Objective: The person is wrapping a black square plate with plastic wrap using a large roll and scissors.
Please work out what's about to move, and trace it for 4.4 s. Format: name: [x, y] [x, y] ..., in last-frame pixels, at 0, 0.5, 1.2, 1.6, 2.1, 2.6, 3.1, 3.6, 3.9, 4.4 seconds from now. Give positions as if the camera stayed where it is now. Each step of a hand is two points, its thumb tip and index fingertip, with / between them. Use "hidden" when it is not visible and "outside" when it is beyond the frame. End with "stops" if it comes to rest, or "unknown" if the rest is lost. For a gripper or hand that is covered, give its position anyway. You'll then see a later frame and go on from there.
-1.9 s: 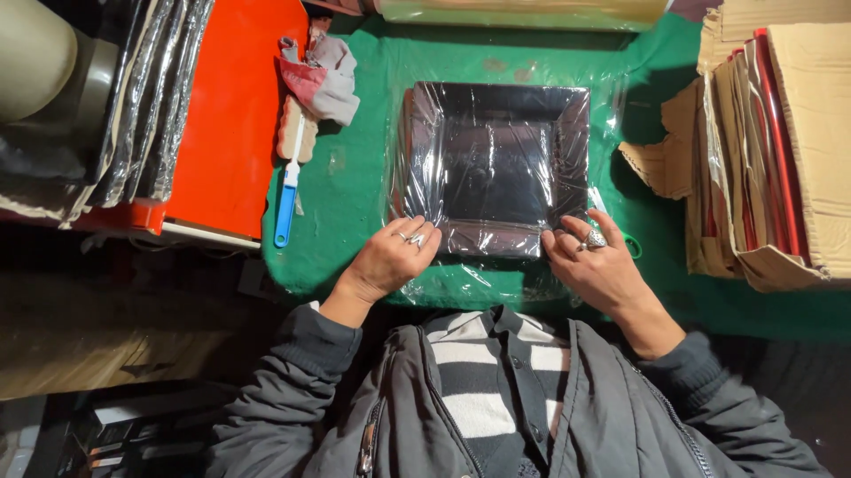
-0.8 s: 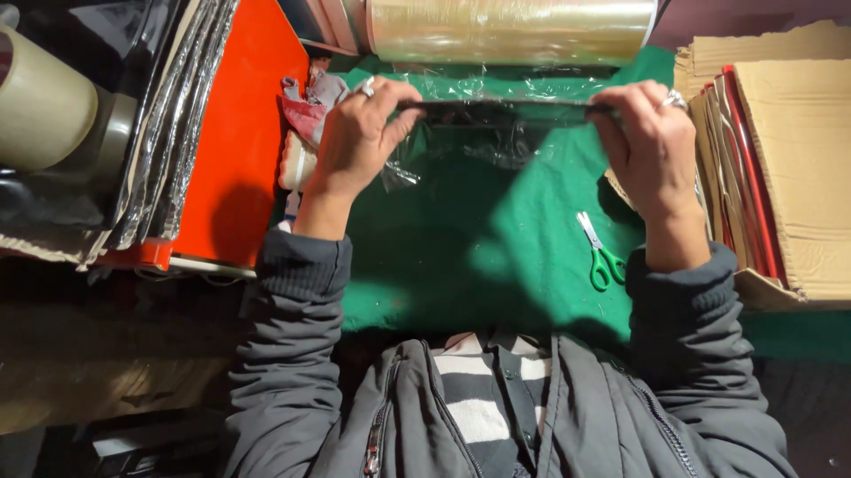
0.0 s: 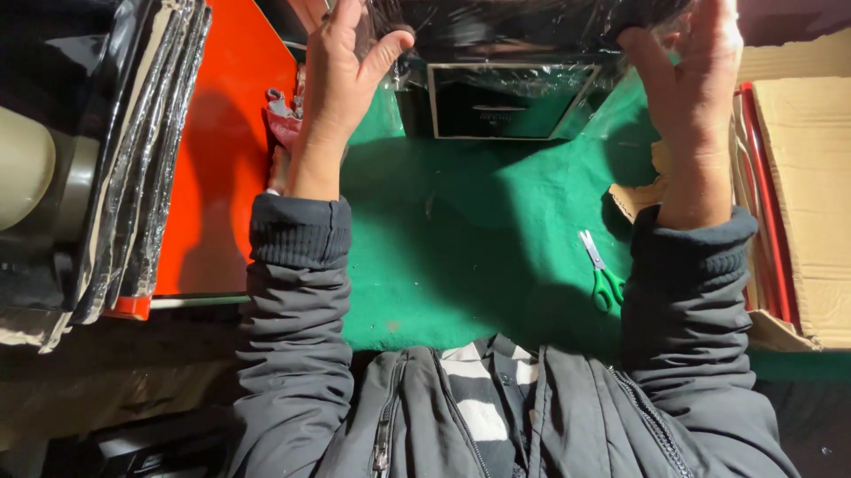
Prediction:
black square plate: [508, 60] [512, 66] [479, 201] [480, 209] [483, 206] stops
clear plastic wrap sheet: [508, 60] [512, 66] [482, 181] [483, 189] [488, 193] [486, 186] [486, 191] [487, 188] stops
left hand: [408, 35]/[381, 1] [402, 76]/[386, 35] [378, 224]/[391, 226] [393, 249]/[394, 251] [389, 234]/[371, 217] [398, 225]/[386, 210] [389, 226]/[377, 222] [405, 212]/[392, 197] [412, 197]/[400, 184] [427, 200]/[404, 187]
right hand: [630, 41]/outside [622, 77]/[656, 34] [587, 250]/[581, 246] [572, 276]/[566, 270] [581, 261]/[600, 248] [577, 261]/[591, 240] [577, 259]/[585, 254] [570, 244]/[579, 220] [564, 223]/[571, 202] [568, 224]/[578, 205]

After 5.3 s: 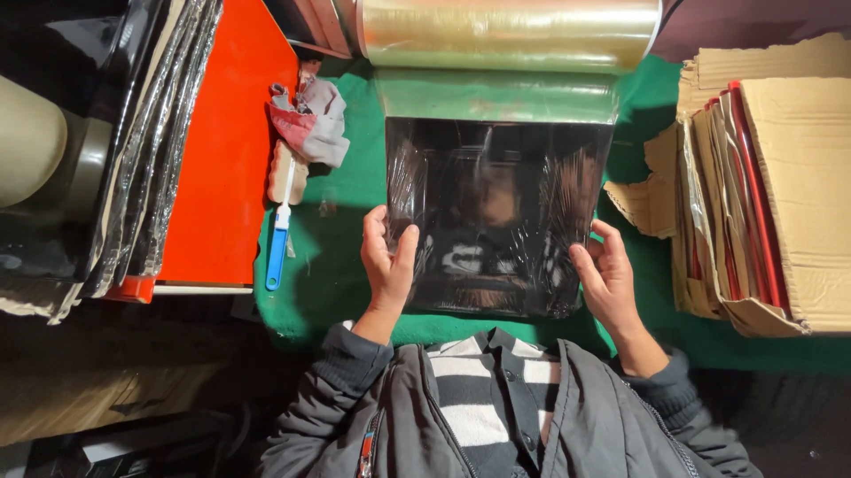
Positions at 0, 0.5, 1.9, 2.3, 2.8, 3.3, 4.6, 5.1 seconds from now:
black square plate: [495, 212] [507, 185] [513, 149] [502, 196] [491, 207] [486, 205] [490, 197] [490, 197]
clear plastic wrap sheet: [497, 191] [509, 168] [515, 119] [504, 178] [497, 195] [492, 196] [493, 184] [490, 180]
left hand: [412, 228]/[392, 206] [396, 210]/[384, 187] [398, 172]/[394, 161] [398, 197]/[399, 191] [395, 223]/[396, 213] [380, 228]/[394, 218] [464, 147]/[460, 131] [442, 144]/[436, 120]
right hand: [574, 250]/[583, 223] [590, 231]/[608, 201] [595, 179]/[616, 160] [587, 194]/[594, 187] [609, 202]/[583, 209] [598, 238]/[586, 222] [517, 153]/[531, 124] [525, 149]/[548, 115]

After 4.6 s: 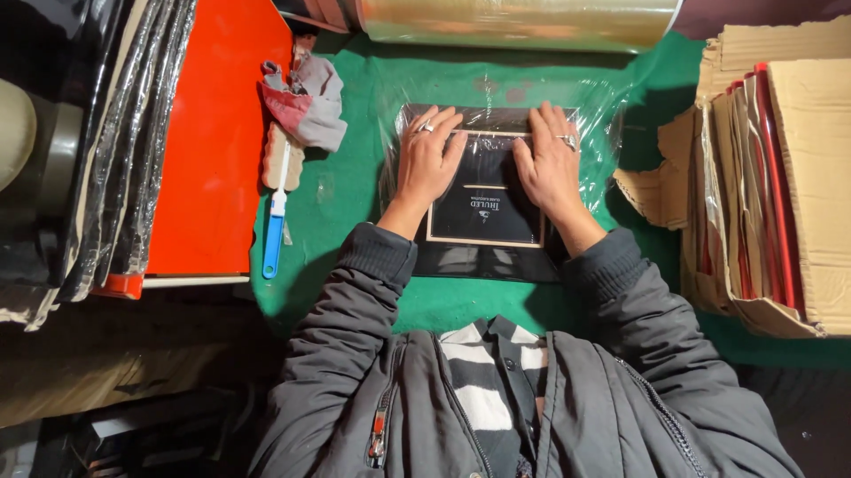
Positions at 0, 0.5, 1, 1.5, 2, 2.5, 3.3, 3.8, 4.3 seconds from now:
green-handled scissors: [608, 282] [608, 282] [608, 282] [608, 282] [608, 282] [622, 277] [650, 292] [568, 211] [528, 150]
left hand: [463, 136]/[459, 117] [440, 131]/[434, 105] [441, 183]/[414, 144] [442, 263]/[400, 213] [429, 321]/[390, 263] [492, 279]/[480, 222] [517, 235]/[507, 172] [487, 180]/[454, 126] [493, 159]/[473, 116]
right hand: [518, 142]/[534, 111] [527, 137]/[552, 102] [522, 199]/[559, 153] [522, 288]/[561, 227] [556, 339]/[565, 285] [617, 298]/[620, 268] [644, 312]/[659, 287] [544, 213]/[577, 163] [501, 164]/[538, 115]

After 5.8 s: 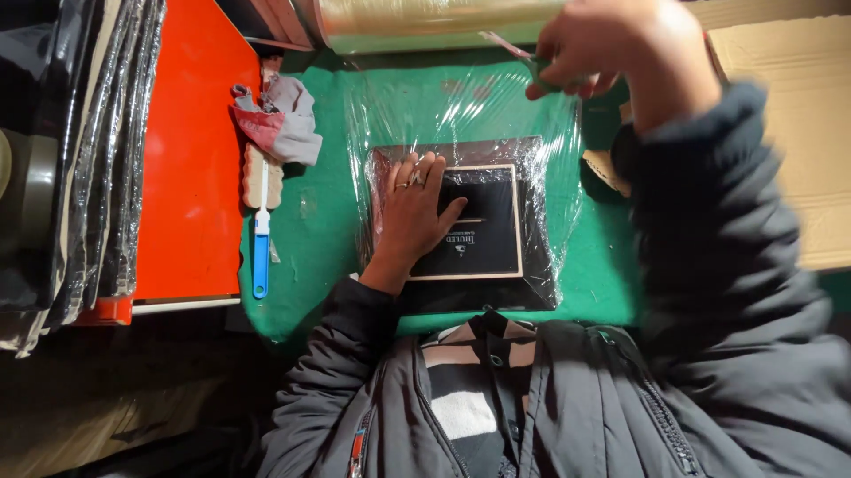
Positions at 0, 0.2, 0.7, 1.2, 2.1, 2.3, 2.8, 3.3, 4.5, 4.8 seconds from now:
green-handled scissors: [525, 57] [576, 101] [611, 126] [603, 130] [593, 132] [594, 132] [588, 131] [580, 131] [559, 128] [539, 131]
right hand: [532, 100]/[550, 83] [580, 107]/[579, 102] [615, 135]/[604, 127] [604, 123]/[605, 126] [588, 143]/[607, 145] [592, 147]/[614, 147] [583, 148]/[598, 147] [579, 149]/[593, 147] [566, 151]/[567, 141] [543, 151]/[553, 147]

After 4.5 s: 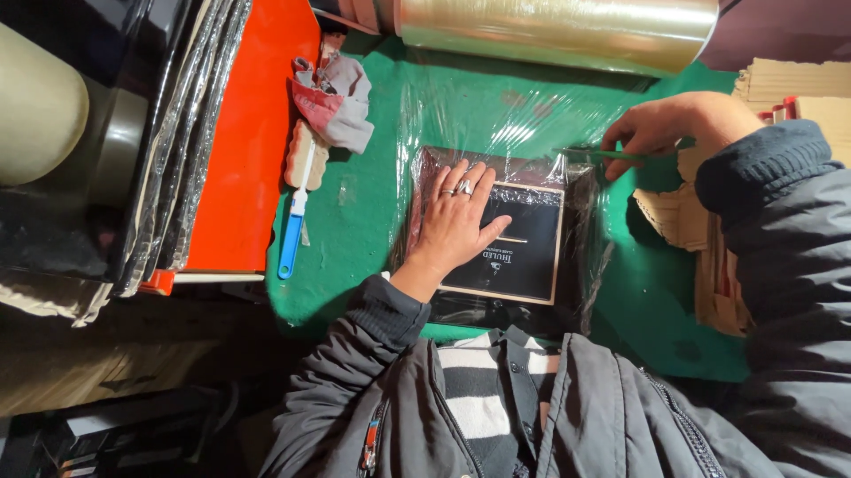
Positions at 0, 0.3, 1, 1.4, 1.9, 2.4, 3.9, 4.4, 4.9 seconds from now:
green-handled scissors: [606, 155] [584, 156] [522, 150] [466, 141] [374, 119] [285, 76] [658, 200] [672, 211] [672, 211]
clear plastic wrap sheet: [503, 203] [504, 204] [499, 208] [495, 214] [484, 220] [483, 227] [500, 226] [500, 228] [500, 233]
left hand: [508, 219]/[489, 171] [506, 218]/[488, 171] [504, 218]/[485, 170] [501, 216]/[480, 169] [498, 215]/[475, 169] [495, 215]/[472, 166] [508, 192]/[480, 144] [491, 187]/[483, 154] [475, 182]/[459, 148]
right hand: [611, 180]/[611, 170] [589, 177]/[597, 173] [536, 174]/[540, 165] [501, 167]/[506, 159] [435, 153]/[444, 141] [402, 126]/[413, 76] [618, 211]/[628, 187] [497, 199]/[500, 158] [551, 186]/[575, 155]

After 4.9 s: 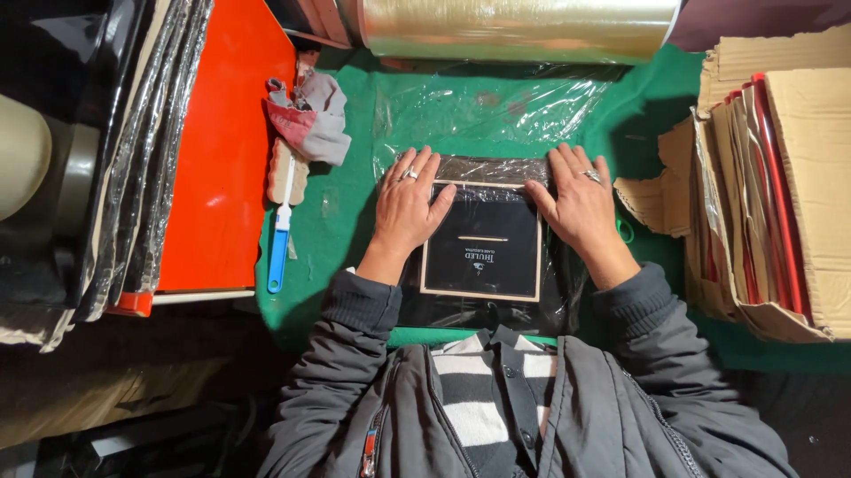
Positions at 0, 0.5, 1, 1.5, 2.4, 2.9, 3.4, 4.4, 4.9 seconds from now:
black square plate: [481, 243] [481, 243] [481, 243] [482, 237] [492, 236] [505, 183] [489, 180] [505, 223] [505, 233]
clear plastic wrap sheet: [481, 236] [481, 238] [482, 235] [479, 234] [486, 230] [502, 181] [508, 168] [509, 200] [510, 202]
left hand: [451, 187]/[434, 155] [449, 189]/[401, 148] [480, 222]/[442, 170] [440, 254]/[388, 209] [434, 288]/[364, 228] [393, 246]/[377, 212] [375, 172]/[358, 152] [398, 175]/[389, 170] [396, 185]/[382, 185]
right hand: [528, 185]/[550, 152] [544, 182]/[575, 150] [538, 163]/[559, 159] [497, 169]/[516, 139] [507, 153]/[541, 157] [602, 130]/[610, 139] [606, 189]/[587, 185] [637, 144]/[640, 151] [641, 146]/[638, 154]

